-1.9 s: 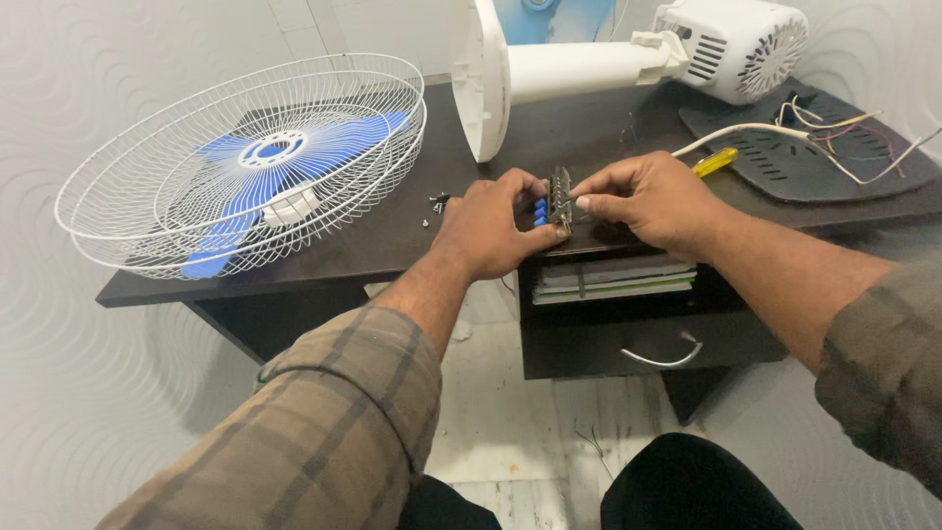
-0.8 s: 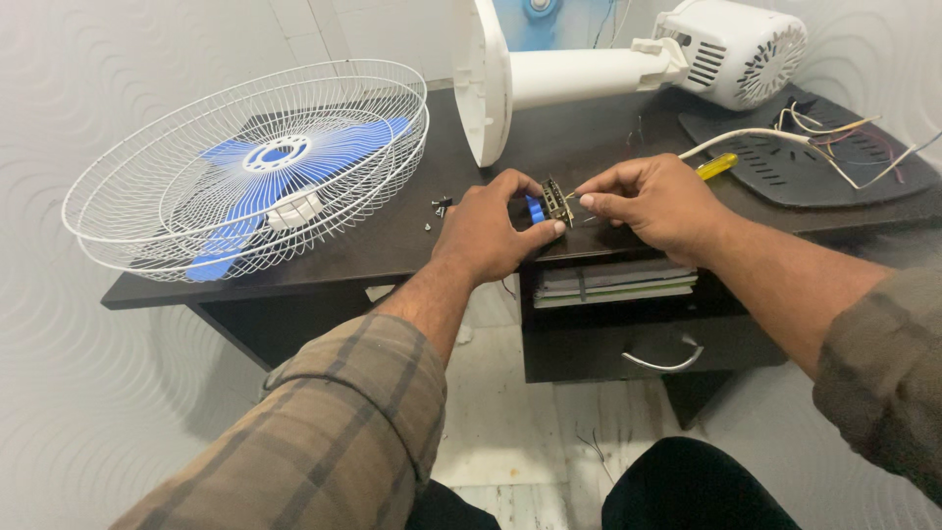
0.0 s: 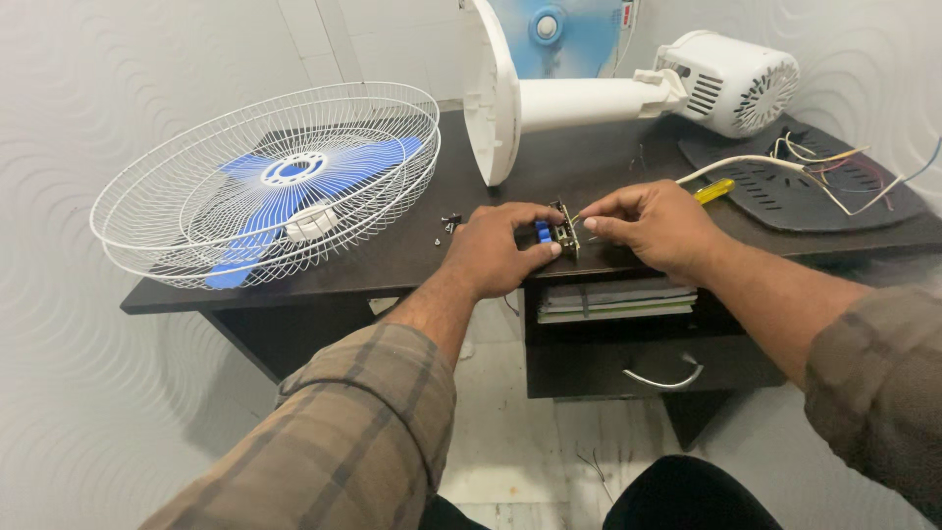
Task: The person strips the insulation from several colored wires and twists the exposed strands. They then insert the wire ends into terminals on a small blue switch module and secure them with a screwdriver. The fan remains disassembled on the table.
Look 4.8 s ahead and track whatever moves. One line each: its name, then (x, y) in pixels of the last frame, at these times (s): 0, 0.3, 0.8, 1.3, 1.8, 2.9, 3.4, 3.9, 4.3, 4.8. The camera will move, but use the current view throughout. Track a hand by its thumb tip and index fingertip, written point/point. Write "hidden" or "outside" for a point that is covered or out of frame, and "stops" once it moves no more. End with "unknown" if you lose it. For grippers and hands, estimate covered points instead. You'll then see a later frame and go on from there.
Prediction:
switch module with blue buttons: (559, 231) (538, 219) (518, 192) (538, 199) (546, 198) (550, 195) (537, 179) (543, 184) (552, 193) (554, 190)
left hand: (555, 254)/(556, 222) (541, 233)/(539, 208) (524, 208)/(518, 189) (540, 224)/(522, 181) (547, 227)/(530, 185) (546, 225)/(531, 187) (537, 206)/(520, 166) (543, 216)/(530, 172) (549, 219)/(534, 179) (554, 220)/(535, 180)
right hand: (591, 225)/(581, 219) (592, 220)/(586, 216) (612, 198)/(603, 192) (598, 191)/(593, 187) (594, 193)/(594, 188) (592, 196)/(591, 194) (597, 193)/(597, 190) (604, 175)/(606, 170) (603, 191)/(601, 187) (599, 191)/(595, 189)

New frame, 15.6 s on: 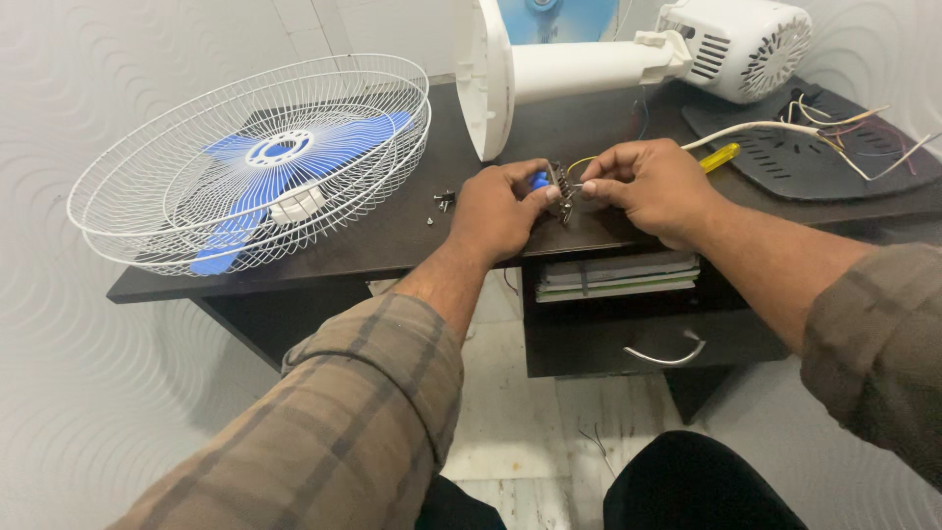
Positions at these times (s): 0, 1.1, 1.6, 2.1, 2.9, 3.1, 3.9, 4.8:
left hand: (556, 192)/(546, 166) (562, 191)/(555, 191) (565, 194)/(564, 191) (567, 193)/(563, 193) (572, 190)/(569, 191) (578, 194)/(567, 200) (572, 195)/(566, 199) (573, 205)/(569, 195)

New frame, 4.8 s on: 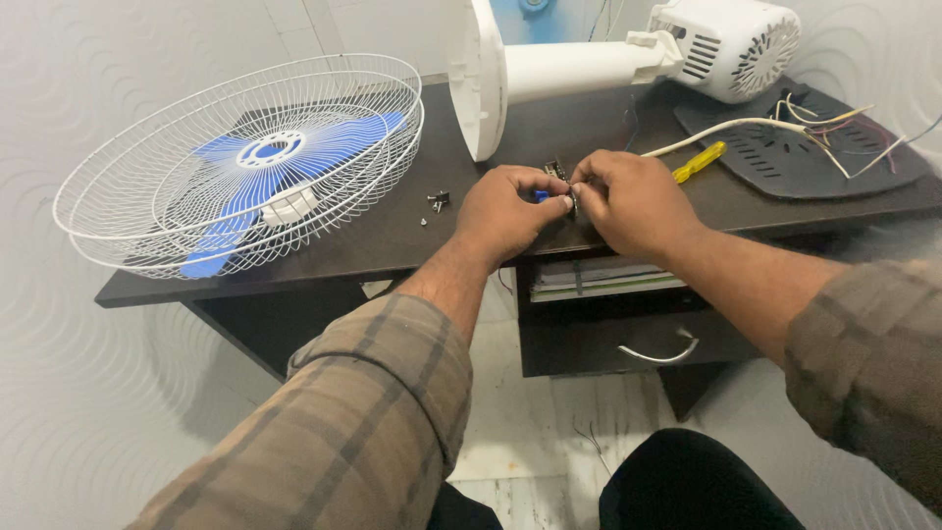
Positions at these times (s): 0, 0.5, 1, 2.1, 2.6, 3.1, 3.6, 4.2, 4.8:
left hand: (569, 207)/(565, 197) (570, 206)/(565, 194) (571, 210)/(568, 193) (558, 205)/(546, 168) (562, 202)/(531, 169) (562, 210)/(531, 157) (559, 207)/(538, 161) (561, 206)/(539, 167) (559, 207)/(539, 169)
right hand: (580, 189)/(581, 184) (585, 183)/(576, 183) (583, 191)/(587, 196) (598, 184)/(602, 167) (638, 156)/(630, 94) (606, 197)/(585, 178) (598, 202)/(596, 199) (600, 199)/(600, 190) (605, 182)/(591, 169)

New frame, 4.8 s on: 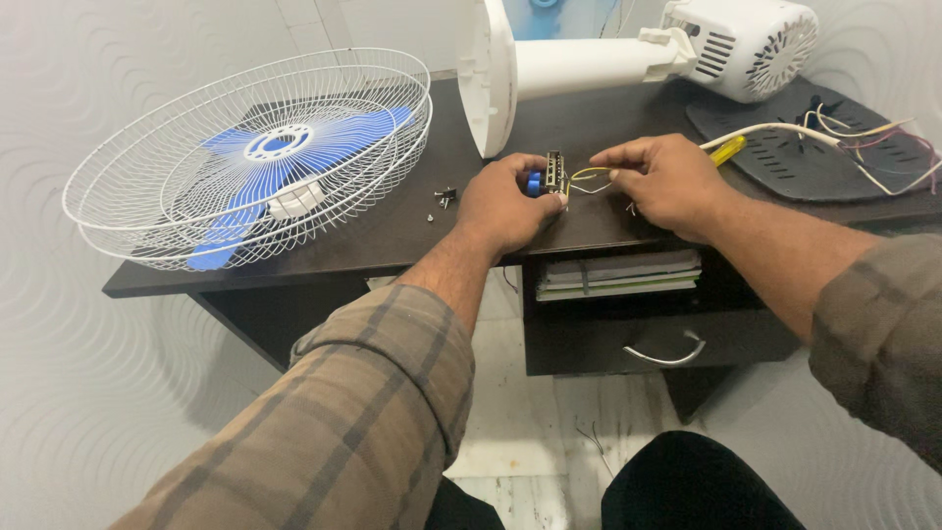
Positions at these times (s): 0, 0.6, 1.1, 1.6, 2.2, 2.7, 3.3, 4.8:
yellow screwdriver: (727, 150) (727, 150) (727, 150) (735, 146) (748, 147) stops
left hand: (564, 203)/(545, 166) (566, 203)/(540, 175) (561, 204)/(538, 180) (557, 202)/(535, 180) (564, 201)/(537, 178) (567, 199)/(539, 180) (573, 201)/(560, 178) (564, 199)/(545, 177)
right hand: (611, 180)/(597, 167) (604, 168)/(615, 169) (609, 168)/(610, 169) (609, 162)/(615, 165) (614, 170)/(608, 176) (609, 154)/(600, 178) (597, 181)/(591, 179) (633, 146)/(626, 137)

